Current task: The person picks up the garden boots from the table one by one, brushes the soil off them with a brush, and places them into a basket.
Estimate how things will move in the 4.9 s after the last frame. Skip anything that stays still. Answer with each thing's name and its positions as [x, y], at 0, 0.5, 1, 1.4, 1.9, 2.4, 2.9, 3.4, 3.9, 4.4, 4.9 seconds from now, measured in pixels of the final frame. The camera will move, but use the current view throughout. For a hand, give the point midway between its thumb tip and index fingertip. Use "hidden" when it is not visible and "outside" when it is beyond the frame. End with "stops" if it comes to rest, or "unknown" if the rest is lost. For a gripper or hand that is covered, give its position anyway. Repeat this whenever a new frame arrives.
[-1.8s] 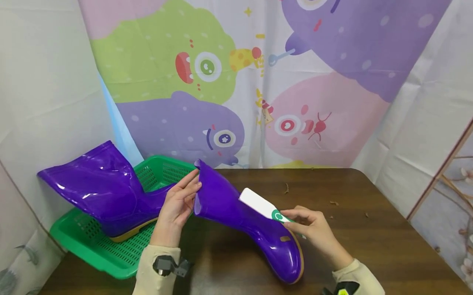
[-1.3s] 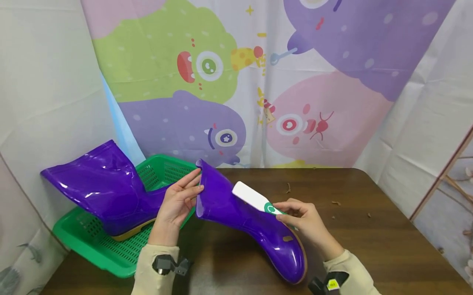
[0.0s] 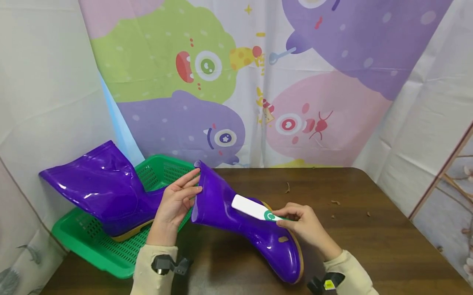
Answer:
white and green cleaning brush: [265, 215] [270, 214] [275, 204] [274, 214] [286, 204] [278, 213] [287, 210] [290, 200] [283, 209] [293, 206] [282, 207]
right hand: [270, 214] [276, 214] [279, 206] [279, 213] [288, 205] [282, 212] [291, 210] [292, 202] [287, 210] [295, 206] [285, 208]

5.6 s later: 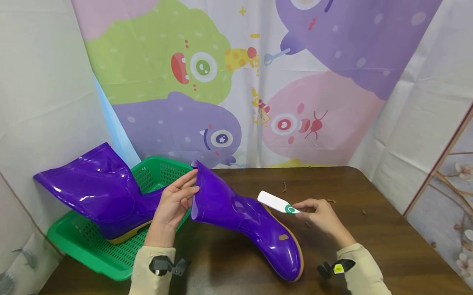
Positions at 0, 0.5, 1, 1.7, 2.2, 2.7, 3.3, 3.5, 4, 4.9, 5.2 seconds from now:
white and green cleaning brush: [287, 208] [285, 207] [285, 217] [289, 241] [297, 238] [314, 234] [323, 232] [327, 227] [312, 237] [321, 228] [322, 225]
right hand: [290, 208] [289, 207] [290, 218] [294, 237] [301, 235] [318, 231] [327, 230] [329, 225] [317, 233] [324, 225] [325, 223]

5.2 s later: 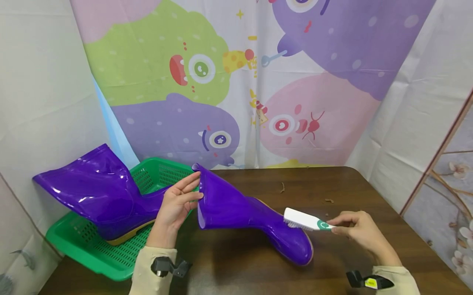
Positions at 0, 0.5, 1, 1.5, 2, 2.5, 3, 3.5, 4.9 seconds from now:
white and green cleaning brush: [319, 225] [324, 222] [318, 221] [309, 222] [303, 232] [309, 230] [324, 225] [312, 221] [320, 220]
right hand: [322, 222] [326, 221] [321, 220] [313, 221] [306, 228] [311, 228] [326, 222] [316, 221] [322, 219]

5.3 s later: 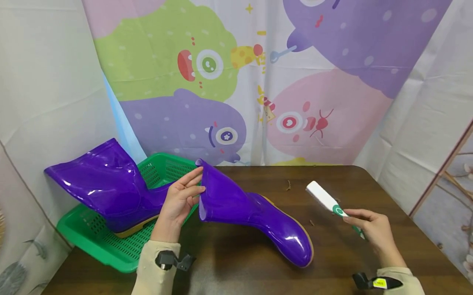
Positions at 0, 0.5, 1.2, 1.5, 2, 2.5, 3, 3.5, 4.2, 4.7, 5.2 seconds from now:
purple rubber garden boot: [253, 212] [253, 212] [253, 212] [253, 212] [251, 211] [258, 209] [248, 205] [229, 173] [194, 149] [160, 150] [116, 182]
left hand: [202, 175] [203, 175] [203, 175] [203, 176] [205, 176] [217, 168] [221, 154] [195, 127] [155, 109] [120, 117] [115, 136]

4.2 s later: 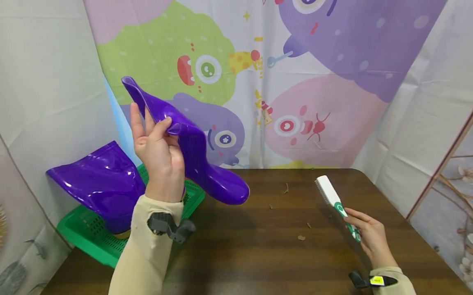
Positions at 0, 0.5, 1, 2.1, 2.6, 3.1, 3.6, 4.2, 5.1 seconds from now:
purple rubber garden boot: [192, 152] [158, 152] [115, 183] [120, 212] [123, 208] stops
left hand: [154, 112] [120, 120] [115, 138] [120, 167] [127, 156] [135, 150] [144, 148] [137, 155] [130, 165]

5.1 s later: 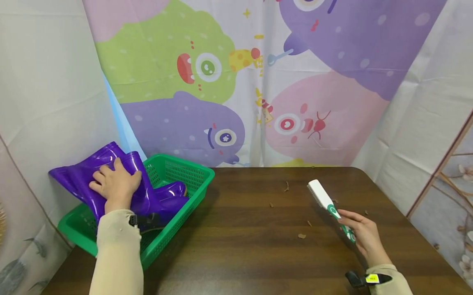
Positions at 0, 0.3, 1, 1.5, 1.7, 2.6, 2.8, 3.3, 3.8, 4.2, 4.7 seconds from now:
white and green cleaning brush: [331, 209] [333, 208] [343, 211] [344, 212] [342, 212] [341, 213] [340, 214] [340, 214] [340, 213] [343, 214] [346, 217]
left hand: [130, 164] [140, 159] [167, 159] [173, 163] [168, 164] [105, 171] [88, 173] [85, 183] [88, 177] [123, 170] [187, 171]
right hand: [330, 210] [330, 209] [341, 213] [341, 214] [340, 214] [340, 215] [339, 215] [338, 216] [338, 215] [341, 215] [344, 218]

